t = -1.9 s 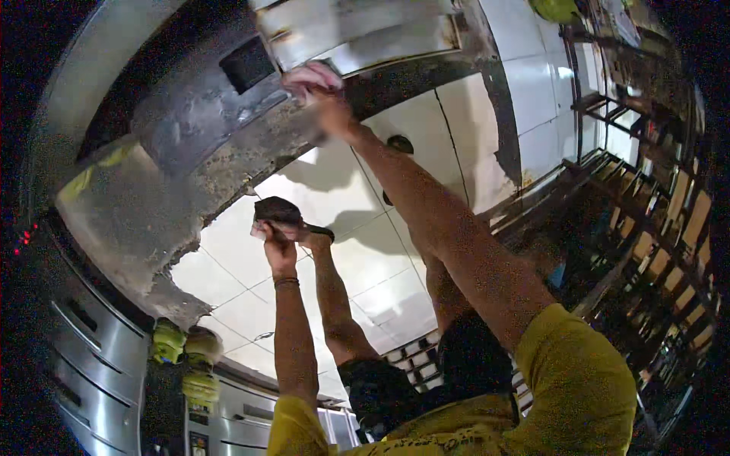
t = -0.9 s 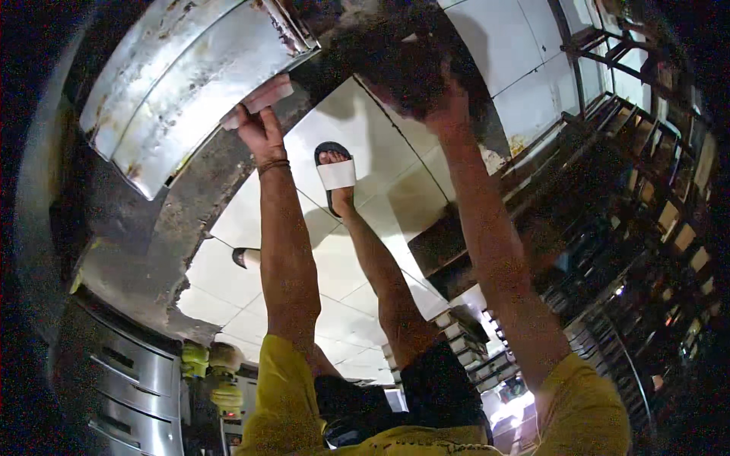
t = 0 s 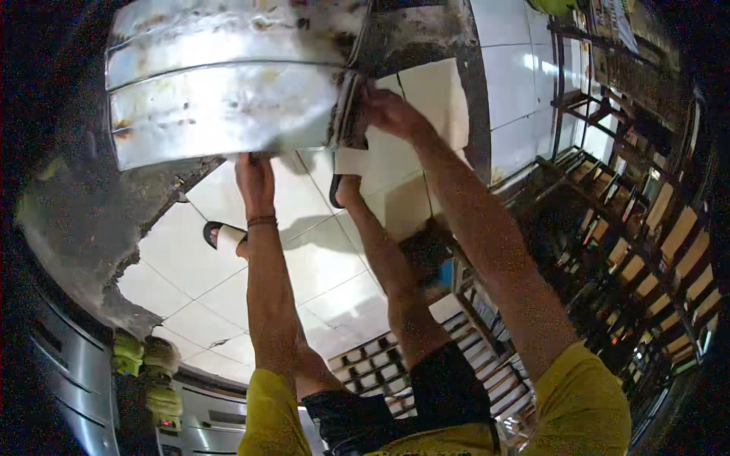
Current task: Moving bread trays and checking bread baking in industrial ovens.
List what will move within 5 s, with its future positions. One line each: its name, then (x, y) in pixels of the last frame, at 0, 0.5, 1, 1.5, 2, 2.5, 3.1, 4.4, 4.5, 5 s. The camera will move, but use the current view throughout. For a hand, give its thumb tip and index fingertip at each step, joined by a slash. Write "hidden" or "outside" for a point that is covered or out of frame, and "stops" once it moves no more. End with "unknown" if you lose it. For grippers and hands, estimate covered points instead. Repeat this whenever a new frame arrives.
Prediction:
grey and pink cloth pad: (253, 156) (213, 247) (183, 153) (177, 190) (189, 252) (226, 202) (228, 134) (245, 107) (232, 114) (136, 171)
grey and pink cloth pad: (356, 112) (168, 204) (256, 226) (360, 74) (325, 106) (392, 119) hidden outside outside (412, 285)
stained metal double loaf tin: (234, 78) (121, 118) (70, 151) (70, 151) (70, 151) (70, 151) (70, 151) hidden hidden hidden
stained metal double loaf tin: hidden (271, 49) (198, 42) (208, 68) (214, 121) (293, 93) (309, 76) hidden hidden hidden
steel oven door with window: (189, 56) (189, 56) (189, 56) (189, 56) (189, 56) (189, 56) (189, 56) (189, 56) (240, 29) (188, 73)
left hand: (258, 155)/(256, 145) (211, 248)/(213, 239) (198, 128)/(194, 118) (173, 173)/(175, 164) (161, 239)/(162, 234) (237, 199)/(233, 188) (220, 130)/(228, 125) (229, 116)/(237, 108) (204, 125)/(210, 116) (125, 191)/(136, 165)
right hand: (356, 109)/(346, 104) (183, 206)/(177, 201) (307, 209)/(295, 207) (378, 68)/(373, 58) (325, 90)/(321, 91) (394, 115)/(386, 111) (409, 136)/(403, 130) outside outside (434, 279)/(423, 263)

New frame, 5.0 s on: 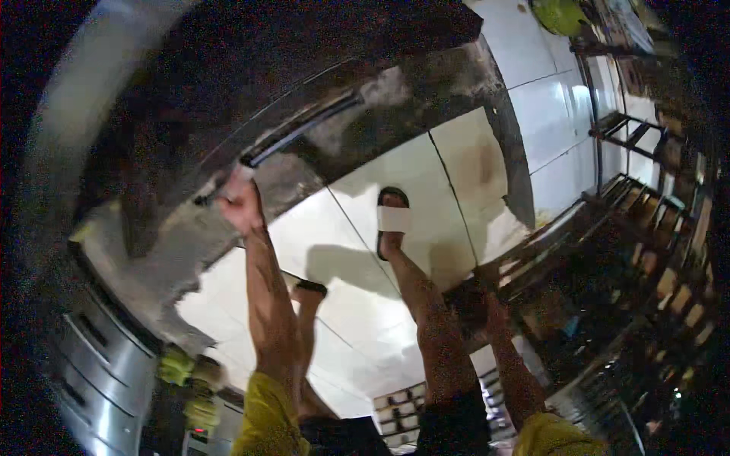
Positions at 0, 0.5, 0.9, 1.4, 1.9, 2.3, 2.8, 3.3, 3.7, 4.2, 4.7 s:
grey and pink cloth pad: (237, 182) (181, 144) (198, 133) (205, 137) (140, 231) (184, 282) (232, 326) (338, 289) (452, 220) (428, 173) (327, 278)
grey and pink cloth pad: (473, 302) (431, 270) (439, 254) (394, 213) (387, 92) (339, 22) (246, 132) (288, 172) (232, 201) (238, 259) (233, 272)
steel oven door with window: (291, 108) (238, 83) (244, 79) (248, 67) (248, 67) (248, 67) (248, 67) (248, 67) hidden hidden hidden
left hand: (225, 197)/(238, 177) (168, 137)/(194, 118) (181, 124)/(207, 110) (181, 150)/(195, 136) (153, 277)/(152, 232) (179, 327)/(160, 297) (236, 362)/(222, 357) (333, 293)/(325, 289) (447, 231)/(438, 229) (426, 168)/(433, 164) (330, 282)/(321, 285)
right hand: (493, 297)/(484, 283) (446, 273)/(447, 260) (444, 263)/(440, 254) (406, 229)/(407, 217) (409, 83)/(400, 58) outside (211, 96)/(197, 131) (269, 109)/(256, 143) (175, 181)/(192, 217) (193, 256)/(211, 275) (197, 281)/(215, 297)

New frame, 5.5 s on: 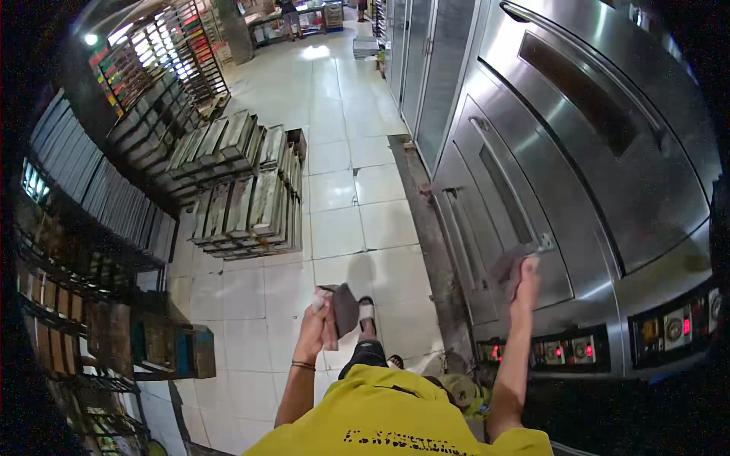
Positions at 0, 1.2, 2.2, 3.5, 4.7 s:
grey and pink cloth pad: (336, 311) (491, 280) (473, 289) (469, 257) (381, 204)
grey and pink cloth pad: (516, 264) (508, 354) (484, 332) (486, 328) (521, 305)
steel oven door with window: (502, 199) (495, 261) (498, 280) (497, 277) (527, 274)
left hand: (330, 299)/(336, 300) (488, 290)/(504, 286) (467, 300)/(471, 293) (452, 266)/(471, 265) (381, 201)/(386, 203)
right hand: (528, 263)/(517, 260) (511, 347)/(520, 355) (482, 340)/(491, 337) (479, 338)/(493, 332) (518, 315)/(528, 308)

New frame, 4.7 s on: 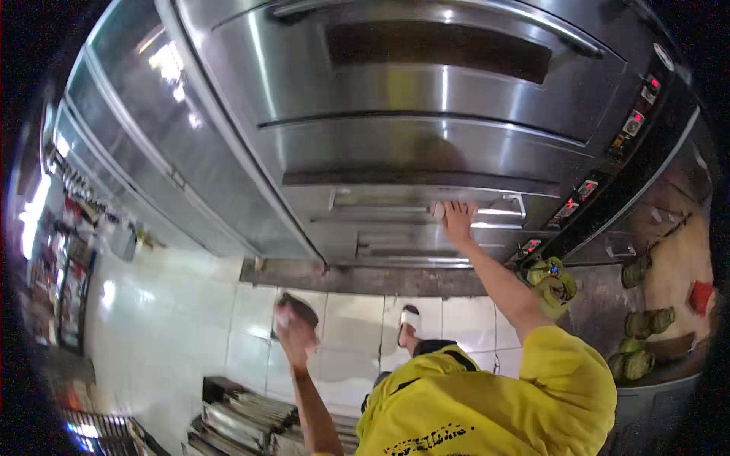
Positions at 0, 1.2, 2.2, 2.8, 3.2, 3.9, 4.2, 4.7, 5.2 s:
grey and pink cloth pad: (295, 317) (319, 163) (298, 18) outside (429, 274) (544, 346) (545, 364) (559, 399) (531, 432)
grey and pink cloth pad: (440, 210) (536, 181) (484, 61) (486, 385) (493, 398) (428, 447) outside outside outside
steel oven door with window: (422, 196) (445, 181) (445, 181) (445, 181) (445, 181) hidden hidden hidden hidden
large steel oven door with window: (437, 55) (428, 126) (388, 61) (372, 21) (394, 22) hidden hidden hidden hidden
left hand: (293, 315)/(295, 311) (356, 158)/(331, 157) (284, 29)/(295, 1) (276, 42)/(280, 37) (417, 257)/(428, 256) (565, 331)/(569, 342) (560, 342)/(561, 363) (592, 373)/(591, 387) (542, 428)/(545, 435)
right hand: (448, 216)/(446, 204) (511, 197)/(522, 168) (484, 106)/(489, 75) (520, 392)/(514, 367) (511, 412)/(522, 389) outside outside outside outside

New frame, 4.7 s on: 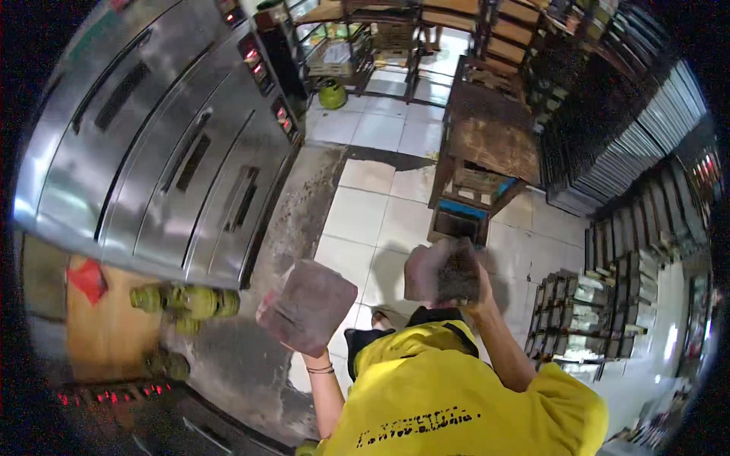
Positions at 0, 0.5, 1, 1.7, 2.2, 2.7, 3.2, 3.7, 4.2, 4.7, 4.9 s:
grey and pink cloth pad: (308, 307) (337, 268) (317, 238) (371, 196) (400, 154) (416, 124) (464, 141) (471, 167) (454, 161) (429, 145) (425, 147)
grey and pink cloth pad: (441, 272) (397, 252) (371, 205) (381, 197) (439, 149) (481, 157) (547, 151) (492, 170) (473, 160) (449, 143) (443, 153)
left hand: (265, 316)/(267, 295) (325, 269)/(321, 253) (313, 238)/(303, 225) (373, 186)/(388, 183) (377, 136)/(392, 132) (394, 109)/(410, 107) (448, 117)/(467, 122) (485, 149)/(501, 162) (455, 142)/(473, 148) (426, 124)/(439, 126) (432, 131)/(444, 142)
right hand: (466, 253)/(448, 247) (411, 237)/(401, 234) (383, 196)/(380, 186) (385, 206)/(382, 191) (465, 154)/(463, 146) (512, 169)/(506, 165) (564, 159)/(563, 160) (550, 169)/(557, 159) (666, 190)/(670, 185) (647, 153)/(644, 159) (465, 220)/(468, 219)

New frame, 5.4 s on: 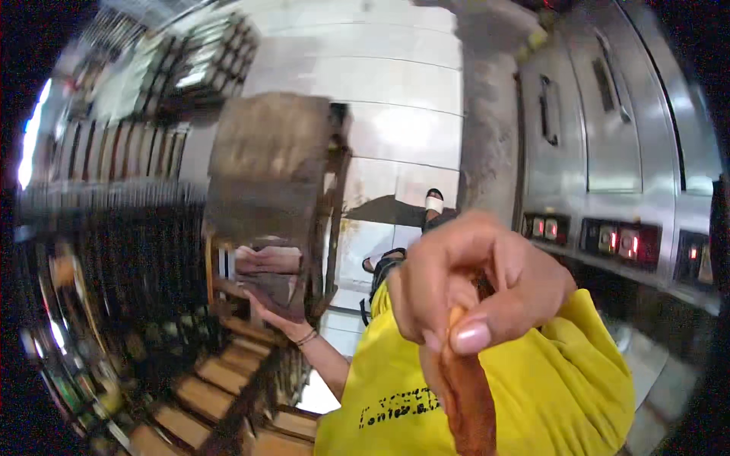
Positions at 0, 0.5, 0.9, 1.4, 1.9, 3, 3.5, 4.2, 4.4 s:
grey and pink cloth pad: (269, 285) (332, 162) (347, 232) (362, 164) (348, 171) (297, 149) (292, 136) (289, 116) (292, 110)
grey and pink cloth pad: (268, 259) (354, 133) (369, 210) (399, 145) (379, 153) (416, 93) (391, 108) (353, 21) outside
orange-brown snack strip: (468, 393) (599, 397) (599, 397) (599, 397) hidden hidden hidden hidden hidden
left hand: (254, 302)/(258, 279) (304, 143)/(324, 114) (326, 213)/(348, 199) (348, 133)/(372, 126) (330, 147)/(351, 139) (257, 162)/(267, 143) (252, 154)/(254, 137) (269, 126)/(281, 118) (268, 128)/(278, 116)
right hand: (435, 352)/(424, 347) (601, 377)/(596, 355) (382, 247)/(382, 225) (403, 175)/(417, 150) (383, 175)/(396, 158) (451, 74)/(424, 62) (419, 86)/(396, 85) outside/(346, 1) outside

